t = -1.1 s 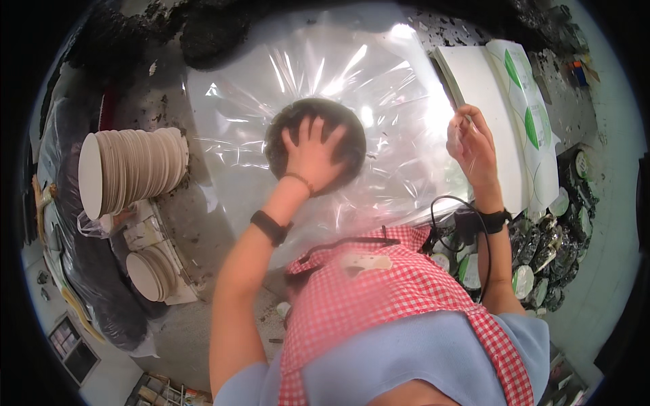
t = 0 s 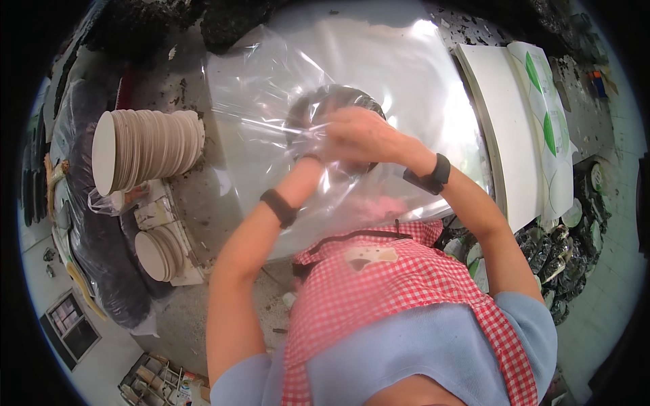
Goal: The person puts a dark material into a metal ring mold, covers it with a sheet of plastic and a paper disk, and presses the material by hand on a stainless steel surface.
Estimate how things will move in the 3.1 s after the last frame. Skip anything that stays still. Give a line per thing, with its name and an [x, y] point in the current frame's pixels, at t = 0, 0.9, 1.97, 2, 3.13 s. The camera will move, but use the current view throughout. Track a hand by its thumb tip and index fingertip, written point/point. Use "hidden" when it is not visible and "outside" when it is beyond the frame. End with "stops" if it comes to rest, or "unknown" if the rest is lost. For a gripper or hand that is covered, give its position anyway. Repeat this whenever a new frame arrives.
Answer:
clear plastic wrapping sheet: [300, 122] [298, 119] [351, 114] [351, 115] [348, 121]
left hand: [357, 145]/[354, 113] [297, 201]/[297, 190] [345, 121]/[352, 112] [344, 123]/[351, 113] [349, 123]/[364, 97]
right hand: [334, 153]/[342, 138] [344, 145]/[329, 110] [383, 137]/[387, 117] [376, 135]/[380, 121] [532, 130]/[545, 128]

